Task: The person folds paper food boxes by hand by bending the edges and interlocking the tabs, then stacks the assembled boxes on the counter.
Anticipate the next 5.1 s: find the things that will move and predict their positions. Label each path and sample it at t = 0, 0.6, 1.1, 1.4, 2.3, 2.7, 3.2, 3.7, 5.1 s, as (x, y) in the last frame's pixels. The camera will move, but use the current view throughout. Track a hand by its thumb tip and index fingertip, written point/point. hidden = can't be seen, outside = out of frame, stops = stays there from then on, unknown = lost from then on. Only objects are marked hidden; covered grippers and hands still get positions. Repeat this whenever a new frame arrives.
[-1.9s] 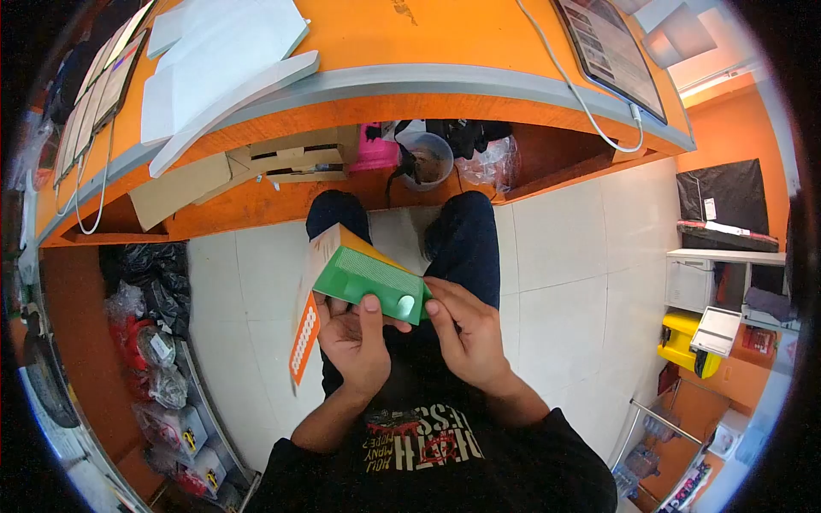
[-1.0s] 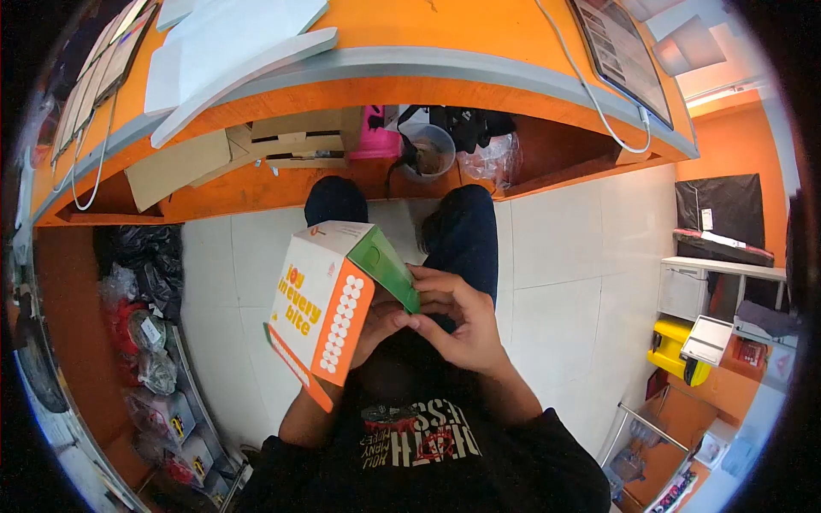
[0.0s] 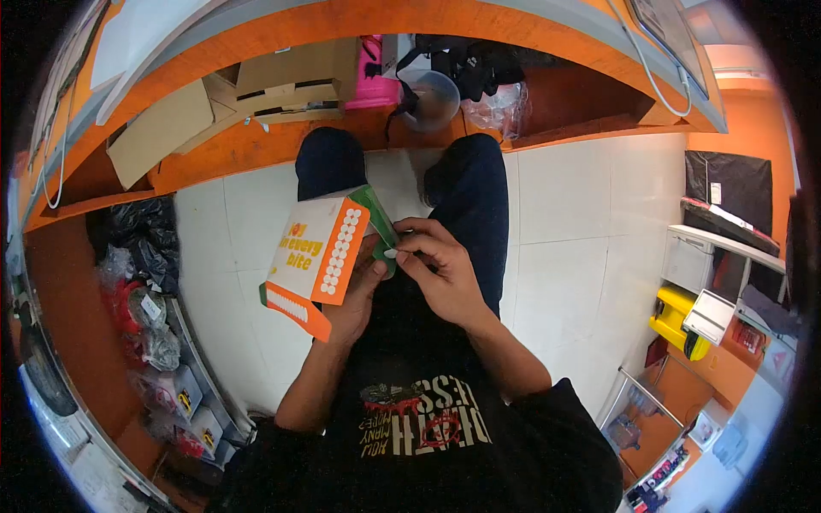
orange, green and yellow paper food box: (328, 254) (326, 241) (336, 225) (331, 228) (382, 225) (394, 225) (418, 266) (436, 245) (477, 257)
left hand: (380, 265)/(374, 237) (387, 277)/(381, 246) (370, 271)/(377, 244) (359, 271)/(364, 240) (359, 252)/(357, 239) (357, 246)/(363, 239) (387, 266)/(384, 249) (383, 259)/(390, 247) (428, 288)/(423, 272)
right hand: (401, 257)/(397, 253) (400, 274)/(397, 264) (392, 275)/(389, 265) (388, 274)/(387, 265) (448, 240)/(450, 231) (390, 290)/(400, 278) (411, 295)/(396, 281) (414, 289)/(414, 272) (431, 312)/(433, 270)

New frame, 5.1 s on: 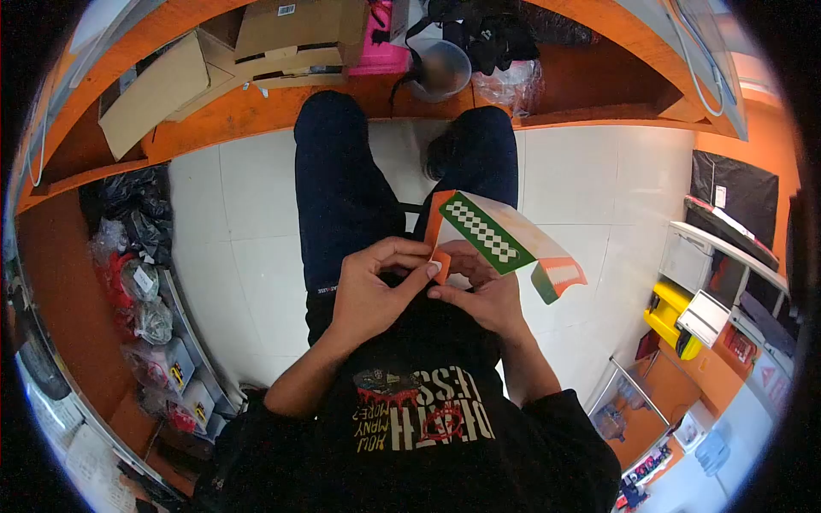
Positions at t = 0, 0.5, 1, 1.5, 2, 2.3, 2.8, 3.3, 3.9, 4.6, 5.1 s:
orange, green and yellow paper food box: (488, 237) (484, 232) (482, 240) (483, 240) (482, 234) (465, 211) (485, 239) (481, 233) (460, 235) (460, 252) (448, 267)
left hand: (433, 268)/(428, 250) (426, 260)/(424, 254) (420, 257)/(418, 251) (419, 265)/(421, 253) (420, 269)/(422, 253) (427, 274)/(434, 245) (439, 244)/(459, 189) (453, 260)/(481, 195) (460, 213)/(447, 194) (450, 243)/(451, 177) (421, 270)/(449, 187)
right hand: (434, 294)/(439, 248) (434, 288)/(432, 247) (433, 277)/(431, 246) (429, 272)/(428, 244) (428, 271)/(425, 248) (433, 257)/(430, 229) (427, 274)/(430, 246) (425, 271)/(428, 243) (522, 235)/(552, 218) (482, 245)/(509, 194) (480, 244)/(498, 186)

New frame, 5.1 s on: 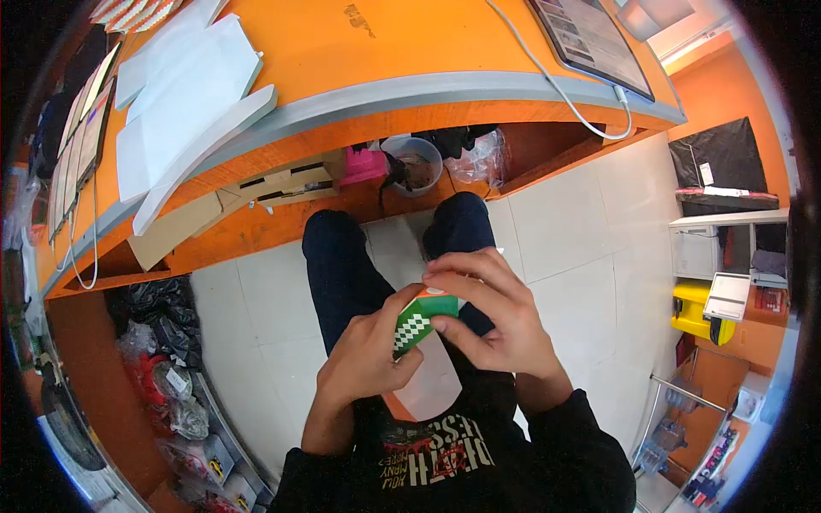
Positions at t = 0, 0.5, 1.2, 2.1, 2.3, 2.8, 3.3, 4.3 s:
orange, green and yellow paper food box: (423, 340) (423, 335) (436, 315) (443, 330) (442, 330) (435, 308) (424, 330) (419, 370)
left hand: (412, 346)/(417, 284) (409, 320)/(406, 278) (401, 337)/(397, 322) (397, 344)/(397, 328) (399, 345)/(401, 327) (416, 338)/(405, 302) (375, 292)/(380, 292) (369, 312)/(370, 287)
right hand: (438, 321)/(435, 282) (453, 285)/(447, 266) (434, 336)/(436, 313) (426, 348)/(444, 309) (424, 343)/(442, 309) (432, 334)/(441, 299) (463, 308)/(484, 280) (459, 332)/(439, 307)

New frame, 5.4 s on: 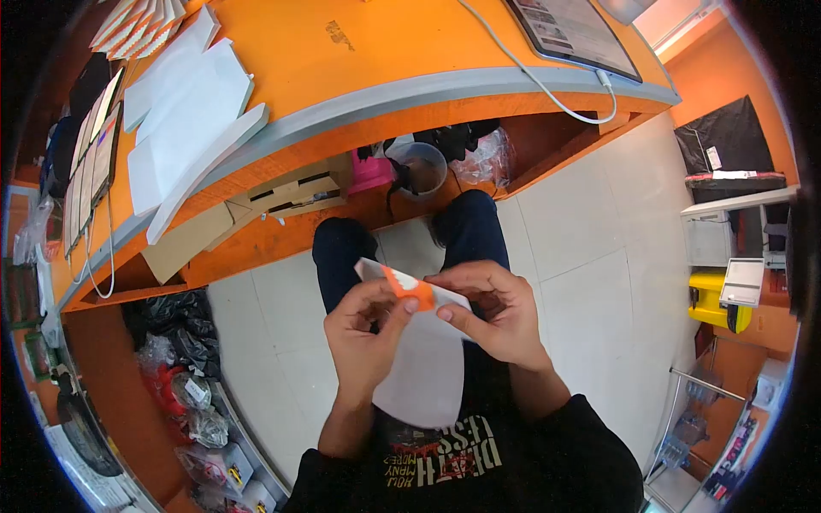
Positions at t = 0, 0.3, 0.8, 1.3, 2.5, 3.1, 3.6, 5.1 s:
orange, green and yellow paper food box: (417, 340) (371, 281) (359, 291) (360, 306) (359, 286) (369, 310) (393, 346) hidden
left hand: (410, 305)/(394, 285) (400, 301)/(387, 286) (372, 298)/(368, 280) (383, 315)/(375, 298) (392, 319)/(383, 294) (385, 335)/(381, 318) (398, 353)/(398, 331) unknown
right hand: (444, 310)/(441, 281) (438, 304)/(431, 286) (418, 289)/(409, 280) (407, 317)/(400, 303) (401, 320)/(400, 312) (401, 341)/(410, 318) (411, 346)/(404, 317) unknown

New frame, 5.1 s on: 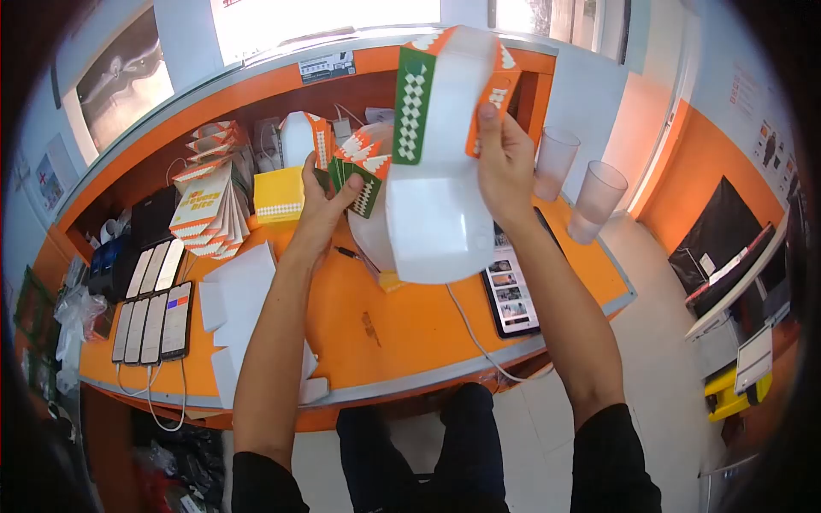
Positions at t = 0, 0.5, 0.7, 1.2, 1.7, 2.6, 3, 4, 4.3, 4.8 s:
orange, green and yellow paper food box: (445, 167) (409, 169) (412, 173) (404, 192) (405, 190) (391, 187) (390, 197) (395, 223) stops
orange, green and yellow paper food box blank: (241, 314) (241, 314) (241, 314) (241, 314) (241, 314) (241, 314) (241, 314) (266, 329) (268, 329) (258, 385)
left hand: (357, 173)/(316, 159) (345, 166)/(355, 176) (344, 168)/(354, 176) (331, 173)/(350, 171) (354, 187)/(353, 175) (223, 216)/(230, 175) (305, 448)/(296, 411) (269, 431)/(259, 398) (258, 424)/(253, 397) (162, 382)/(158, 370)
right hand: (486, 108)/(463, 123) (419, 117)/(414, 131) (418, 122)/(409, 135) (396, 162)/(417, 171) (399, 174)/(417, 179) (406, 204)/(433, 189) (401, 248)/(406, 219) (422, 321)/(438, 282) (435, 414)/(443, 380) (344, 506)/(331, 476)

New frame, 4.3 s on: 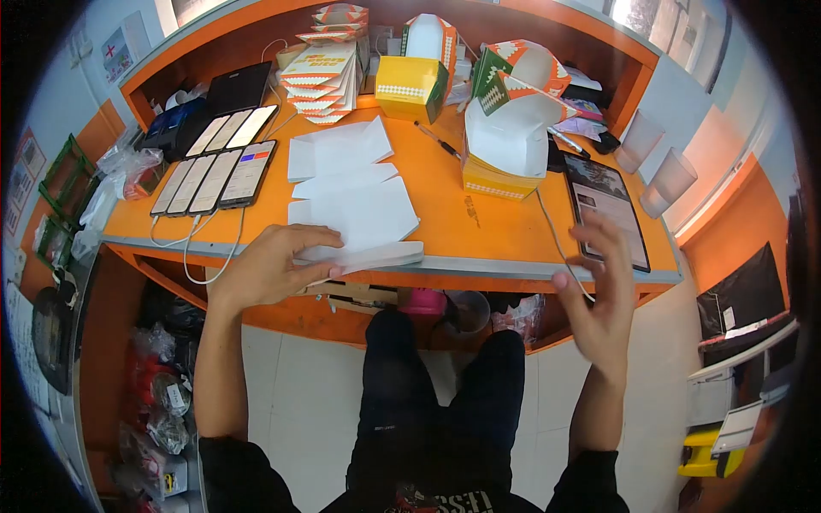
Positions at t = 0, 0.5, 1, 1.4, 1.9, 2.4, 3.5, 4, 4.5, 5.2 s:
orange, green and yellow paper food box blank: (351, 199) (329, 248) (283, 148) (396, 306) (409, 342) (488, 376) (480, 415) (461, 397) (447, 402) (403, 409)
left hand: (337, 270)/(337, 242) (257, 175)/(266, 153) (119, 232)/(115, 202) (385, 442)/(384, 435) (377, 428)/(375, 399) (411, 420)/(411, 400) (416, 438)/(406, 417) (400, 428)/(392, 410) (404, 427)/(403, 401) (402, 444)/(388, 420)
right hand: (559, 270)/(575, 234) (414, 384)/(415, 338) (378, 272)/(383, 243) (452, 370)/(449, 336) (464, 398)/(464, 378) (434, 431)/(485, 390) (459, 419)/(461, 393) (455, 425)/(454, 411) (433, 434)/(442, 421) (446, 457)/(444, 445)

